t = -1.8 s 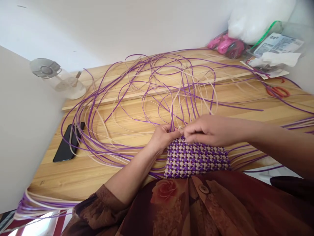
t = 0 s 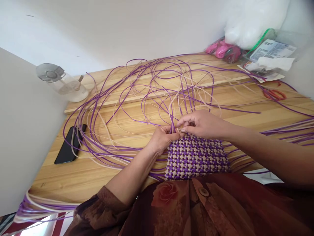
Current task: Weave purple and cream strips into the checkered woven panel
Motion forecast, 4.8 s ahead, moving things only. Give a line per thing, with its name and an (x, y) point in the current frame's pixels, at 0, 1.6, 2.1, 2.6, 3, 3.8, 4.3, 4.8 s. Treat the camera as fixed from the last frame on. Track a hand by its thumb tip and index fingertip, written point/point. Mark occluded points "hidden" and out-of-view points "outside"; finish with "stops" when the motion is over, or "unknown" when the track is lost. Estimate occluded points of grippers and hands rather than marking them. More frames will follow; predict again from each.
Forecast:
cream weaving strip: (172, 105) (176, 100) (174, 102) (172, 104) (172, 107) (172, 106) (171, 111) (183, 138)
left hand: (187, 135)/(183, 134) (186, 135)/(184, 131) (186, 133)/(180, 137) (187, 134)/(180, 136) (187, 134)/(183, 134) (182, 133)/(180, 132) (180, 136)/(177, 139) (180, 135)/(178, 137)
right hand: (184, 129)/(177, 128) (177, 129)/(174, 132) unknown

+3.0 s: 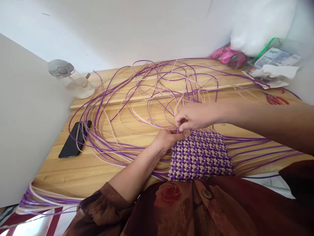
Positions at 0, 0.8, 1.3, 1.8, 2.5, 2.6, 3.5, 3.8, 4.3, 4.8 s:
cream weaving strip: (178, 108) (178, 107) (176, 112) (188, 138) (186, 131) (186, 132) (185, 117) (185, 113) (187, 124) (183, 117)
left hand: (192, 135)/(187, 135) (186, 134)/(184, 133) (185, 137)/(181, 139) (185, 136)/(182, 138) (189, 134)/(184, 137) (190, 136)/(183, 137) (186, 136)/(184, 137) (183, 144)/(182, 142) (186, 141)/(184, 135) (186, 141)/(182, 136)
right hand: (181, 129)/(183, 131) (174, 127)/(181, 129) (184, 136)/(188, 139) (195, 146)/(198, 148) (190, 146)/(192, 148) (189, 147)/(192, 151) unknown

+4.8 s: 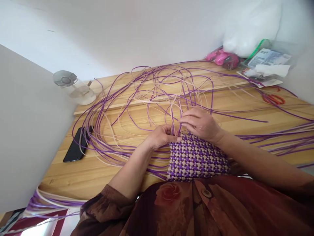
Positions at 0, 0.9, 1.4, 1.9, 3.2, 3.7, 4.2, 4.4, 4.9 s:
purple weaving strip: (180, 125) (189, 121) (187, 119) (184, 118) (185, 131) (191, 152) (191, 153) (190, 154) (188, 157)
cream weaving strip: hidden hidden hidden hidden (175, 112) (175, 112) (176, 111) (176, 111) (185, 110)
right hand: (184, 123)/(179, 122) (199, 117)/(192, 119) unknown

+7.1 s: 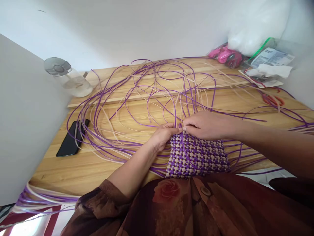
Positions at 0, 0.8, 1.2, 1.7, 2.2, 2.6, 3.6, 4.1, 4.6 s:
purple weaving strip: (184, 152) (183, 153) (181, 144) (210, 133) (187, 112) (186, 116) (183, 124) (186, 118) (183, 121)
cream weaving strip: (185, 127) (188, 131) (189, 132) (187, 128) (191, 129) (189, 135) (181, 122) hidden hidden
right hand: (186, 128)/(193, 134) (192, 134)/(198, 140) (187, 154)/(179, 153) (181, 129)/(183, 131) (214, 118)/(207, 114) (195, 138)/(194, 141) (179, 126)/(180, 128) unknown

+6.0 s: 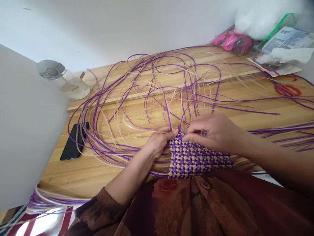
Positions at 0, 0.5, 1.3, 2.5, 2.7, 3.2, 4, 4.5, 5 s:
purple weaving strip: (181, 134) (186, 142) (181, 142) (185, 139) (180, 115) (188, 100) (173, 104) (171, 103) hidden
cream weaving strip: hidden hidden hidden hidden (170, 116) (170, 116) (171, 122) (200, 105) (173, 127)
left hand: (181, 131)/(180, 133) (180, 132)/(179, 134) (183, 134)/(178, 136) (182, 133)/(182, 132) (184, 134)/(180, 136) (180, 135)/(181, 137) (183, 139)/(181, 135) (181, 140)/(177, 135) (183, 140)/(174, 134)
right hand: (183, 136)/(187, 136) (189, 149)/(195, 152) (183, 150)/(188, 153) (174, 125)/(178, 128) (178, 105)/(185, 112) (196, 73)/(202, 80) (176, 125)/(177, 129) (214, 84)/(217, 89) (182, 124)/(174, 123)

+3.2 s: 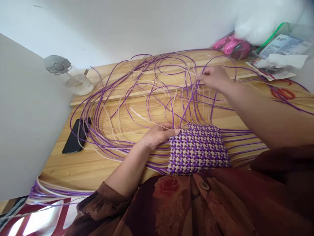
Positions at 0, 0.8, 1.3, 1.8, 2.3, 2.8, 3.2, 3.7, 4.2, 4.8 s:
purple weaving strip: (190, 100) (175, 102) (174, 100) hidden hidden hidden hidden hidden hidden hidden
cream weaving strip: (173, 113) (174, 118) (201, 104) (176, 121) (177, 123) (177, 118) (192, 144) (195, 156) (196, 154) (198, 154)
left hand: (182, 131)/(182, 133) (184, 135)/(182, 132) (183, 135)/(179, 131) (184, 135)/(175, 131) (184, 137)/(177, 131) (182, 137)/(179, 137) (184, 132)/(181, 133) (186, 132)/(181, 132) (185, 133)/(182, 131) (185, 134)/(179, 133)
right hand: (198, 73)/(203, 81) (178, 121)/(179, 126) (215, 84)/(218, 89) (184, 120)/(176, 119) (181, 120)/(174, 117) (188, 126)/(180, 125) (181, 134)/(173, 128) (182, 117)/(174, 118) (177, 123)/(169, 124) (181, 131)/(183, 136)

